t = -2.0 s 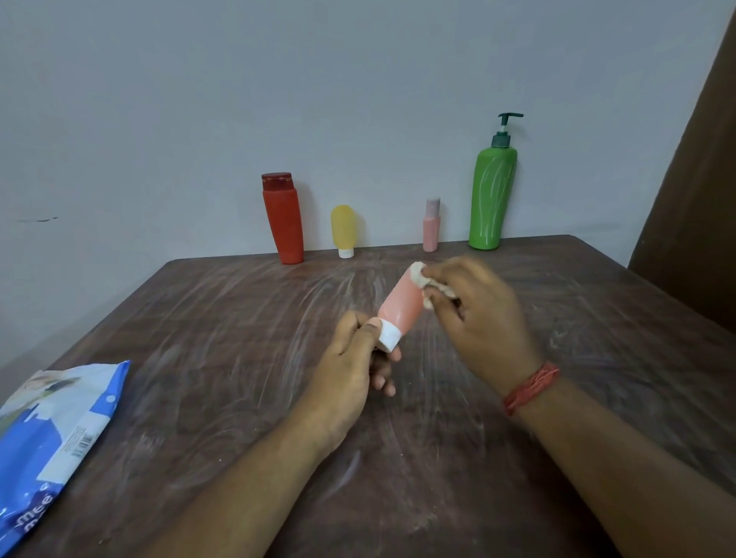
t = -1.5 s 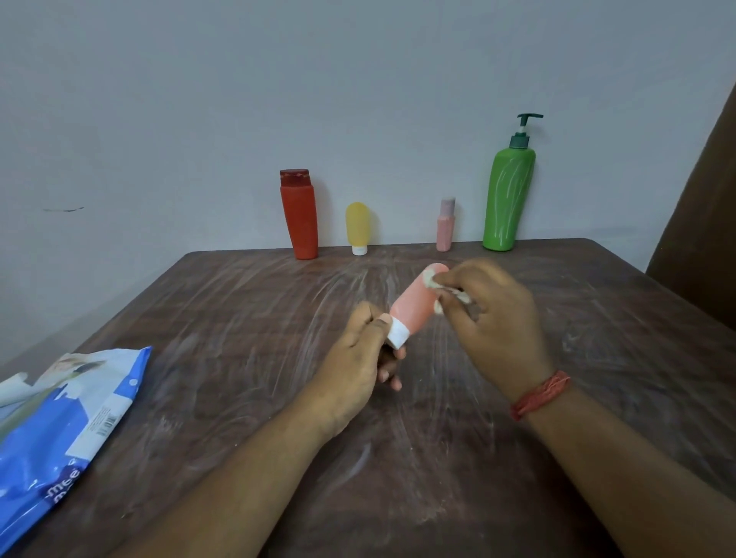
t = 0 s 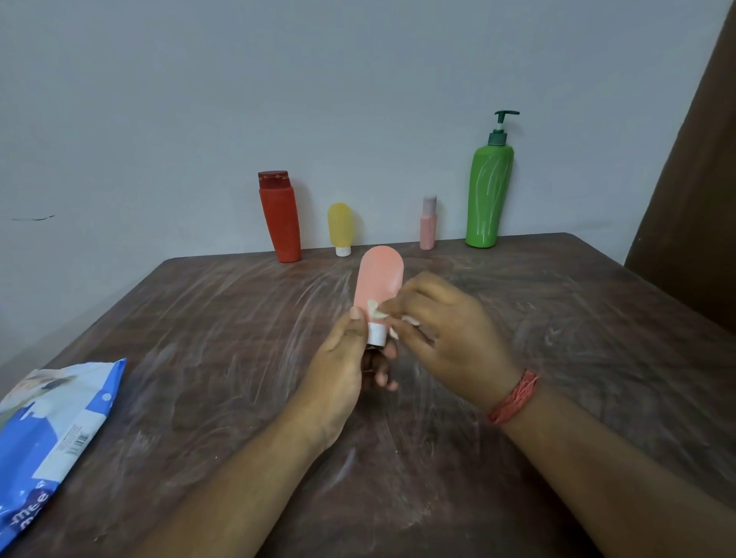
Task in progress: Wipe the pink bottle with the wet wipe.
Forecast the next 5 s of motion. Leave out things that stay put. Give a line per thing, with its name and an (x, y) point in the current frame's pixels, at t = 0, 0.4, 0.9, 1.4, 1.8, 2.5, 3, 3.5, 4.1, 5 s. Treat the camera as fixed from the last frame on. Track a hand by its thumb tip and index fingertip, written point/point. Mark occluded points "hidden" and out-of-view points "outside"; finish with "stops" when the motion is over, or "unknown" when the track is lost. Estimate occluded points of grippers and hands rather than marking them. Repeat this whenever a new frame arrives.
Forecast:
salmon-pink squeeze bottle with white cap: (378, 288) (381, 287) (406, 306) (379, 290) (369, 286) (383, 298) (382, 294) (402, 305) (400, 312) (410, 308)
crumpled white wet wipe: (382, 314) (388, 310) (433, 265) (398, 313) (384, 321) (414, 296) (412, 289) (435, 279) (408, 285) (431, 277)
left hand: (358, 306)/(391, 321) (362, 303)/(392, 322) (383, 321)/(402, 335) (361, 305)/(385, 318) (352, 303)/(377, 314) (364, 311)/(383, 319) (366, 308)/(388, 316) (388, 316)/(393, 344) (403, 333)/(394, 331) (404, 336)/(394, 330)
right hand: (389, 317)/(382, 308) (395, 310)/(387, 303) (438, 269)/(432, 262) (402, 302)/(400, 297) (388, 314)/(389, 311) (410, 292)/(418, 291) (409, 286)/(419, 284) (433, 270)/(436, 267) (425, 293)/(404, 273) (443, 278)/(429, 262)

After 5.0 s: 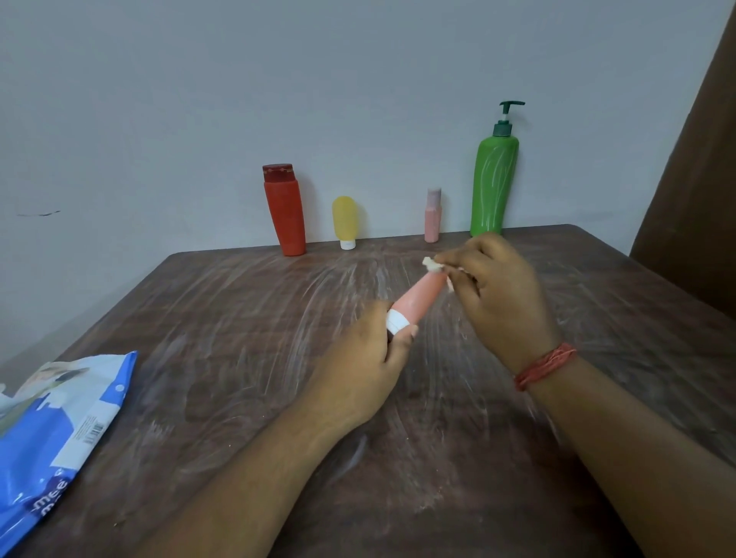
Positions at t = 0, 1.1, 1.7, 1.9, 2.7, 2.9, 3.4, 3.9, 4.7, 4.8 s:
salmon-pink squeeze bottle with white cap: (417, 299) (390, 312) (386, 268) (403, 278) (425, 287) (409, 292) (399, 275) (412, 290) (380, 274) (396, 285)
crumpled white wet wipe: (438, 268) (403, 289) (394, 292) (429, 265) (465, 243) (434, 252) (389, 293) (445, 255) (380, 317) (413, 283)
left hand: (412, 327)/(402, 321) (399, 322)/(385, 300) (381, 296)/(393, 306) (402, 315)/(419, 306) (402, 313)/(407, 304) (388, 309)/(405, 317) (380, 296)/(410, 310) (376, 296)/(404, 312) (358, 293)/(396, 314) (376, 300)/(401, 322)
right hand: (450, 268)/(436, 253) (411, 304)/(390, 296) (407, 295)/(398, 287) (435, 271)/(425, 262) (462, 241)/(463, 234) (439, 259)/(429, 233) (406, 296)/(394, 292) (454, 256)/(445, 244) (388, 315)/(384, 310) (413, 285)/(409, 280)

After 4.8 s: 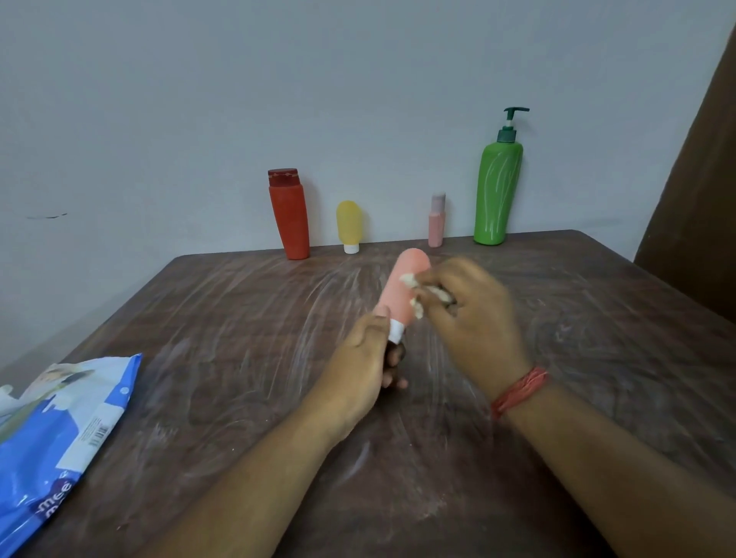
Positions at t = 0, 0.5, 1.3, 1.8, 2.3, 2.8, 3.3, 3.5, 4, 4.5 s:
salmon-pink squeeze bottle with white cap: (401, 291) (420, 297) (364, 282) (341, 286) (359, 296) (354, 292) (367, 292) (372, 289) (383, 274) (398, 238)
crumpled white wet wipe: (419, 289) (452, 266) (405, 307) (396, 322) (400, 312) (405, 334) (404, 316) (403, 319) (416, 296) (454, 246)
left hand: (381, 306)/(406, 328) (392, 307)/(405, 339) (402, 310)/(391, 293) (387, 303)/(375, 291) (397, 319)/(384, 299) (404, 313)/(384, 298) (395, 325)/(362, 293) (392, 323)/(363, 303) (401, 306)/(377, 277) (406, 261)/(384, 253)
right hand: (419, 291)/(415, 286) (454, 268)/(451, 263) (406, 305)/(406, 302) (397, 313)/(397, 311) (404, 306)/(396, 297) (393, 332)/(393, 327) (407, 313)/(408, 311) (407, 316)/(407, 315) (420, 293)/(423, 292) (461, 238)/(462, 238)

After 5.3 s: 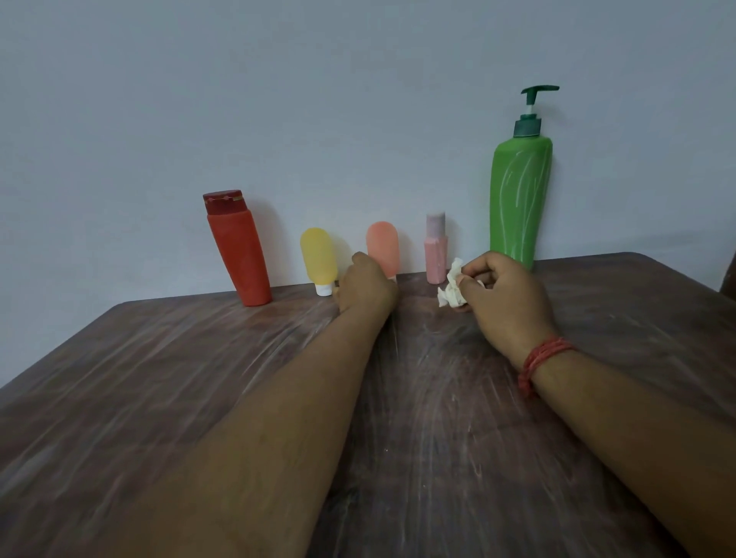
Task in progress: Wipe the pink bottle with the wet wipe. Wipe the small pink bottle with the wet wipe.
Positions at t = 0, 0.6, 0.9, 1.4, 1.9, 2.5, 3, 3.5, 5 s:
crumpled white wet wipe: (452, 286) (464, 281) (493, 270) (499, 268) (470, 282) (378, 424) (383, 407) (366, 429) (338, 455)
small pink bottle with lilac cap: (436, 250) (436, 250) (436, 250) (440, 243) (390, 307) (304, 401) (332, 426) (333, 415) (304, 398)
left hand: (389, 276)/(366, 270) (388, 280)/(354, 274) (449, 273)/(419, 266) (440, 259)/(422, 256) (405, 344)/(395, 311) (326, 438)/(315, 383) (352, 463)/(349, 414) (359, 455)/(363, 412) (321, 434)/(349, 409)
right hand: (463, 276)/(462, 279) (475, 270)/(474, 274) (505, 260)/(506, 264) (511, 259)/(515, 264) (475, 274)/(479, 272) (372, 417)/(385, 408) (399, 398)/(378, 374) (389, 405)/(381, 395) (351, 460)/(337, 441)

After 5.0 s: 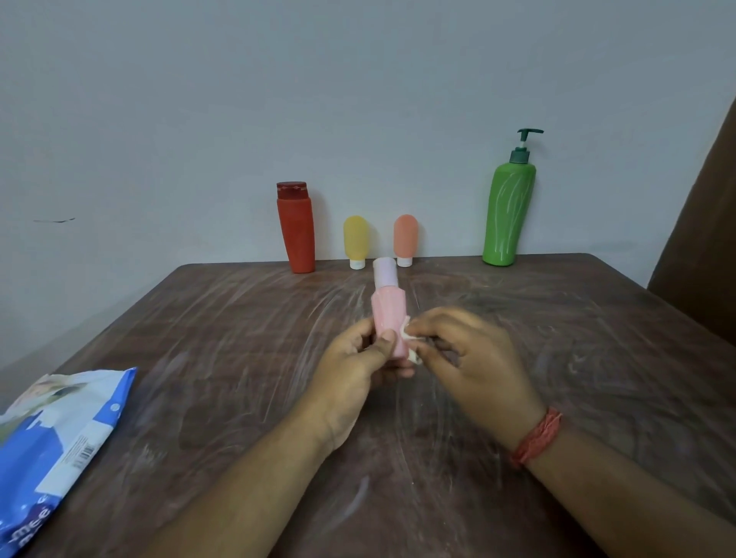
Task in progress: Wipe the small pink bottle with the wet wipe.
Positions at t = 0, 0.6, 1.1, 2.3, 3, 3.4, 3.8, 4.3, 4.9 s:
crumpled white wet wipe: (409, 338) (432, 320) (408, 339) (458, 313) (440, 311) (440, 311) (428, 325) (424, 334) (401, 347)
small pink bottle with lilac cap: (390, 309) (415, 327) (408, 327) (411, 330) (416, 321) (415, 320) (412, 321) (412, 330) (393, 315)
left hand: (395, 332)/(407, 324) (416, 353)/(418, 333) (414, 352)/(411, 344) (399, 350)/(403, 319) (407, 341)/(419, 332) (407, 340)/(417, 332) (407, 338)/(415, 337) (404, 338)/(406, 344) (381, 326)/(392, 329)
right hand: (415, 342)/(410, 331) (436, 324)/(430, 315) (425, 345)/(415, 335) (468, 311)/(460, 307) (451, 309)/(446, 305) (449, 309)/(446, 305) (438, 321)/(431, 314) (433, 330)/(426, 325) (406, 344)/(402, 340)

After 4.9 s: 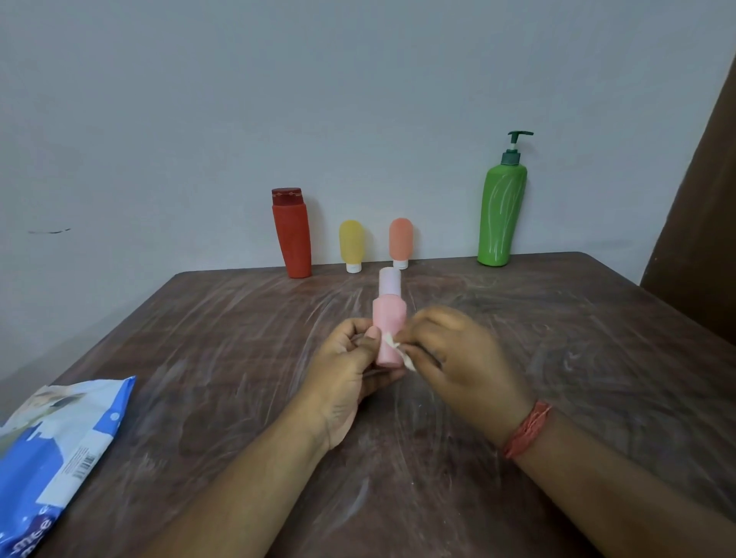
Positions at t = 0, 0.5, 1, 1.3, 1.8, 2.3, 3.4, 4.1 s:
crumpled white wet wipe: (399, 350) (430, 327) (410, 348) (430, 328) (425, 331) (399, 352) (421, 343) (406, 356)
small pink bottle with lilac cap: (390, 318) (411, 327) (396, 323) (415, 334) (414, 334) (391, 321) (406, 336) (386, 319)
left hand: (378, 329)/(390, 332) (390, 339)/(405, 338) (380, 325)/(393, 320) (416, 340)/(415, 321) (408, 350)/(409, 323) (395, 344)/(385, 304) (411, 357)/(399, 302) (396, 343)/(375, 295)
right hand: (403, 346)/(399, 343) (435, 319)/(433, 316) (413, 345)/(411, 341) (431, 320)/(428, 315) (432, 325)/(424, 317) (406, 353)/(398, 343) (426, 334)/(416, 326) (402, 355)/(396, 343)

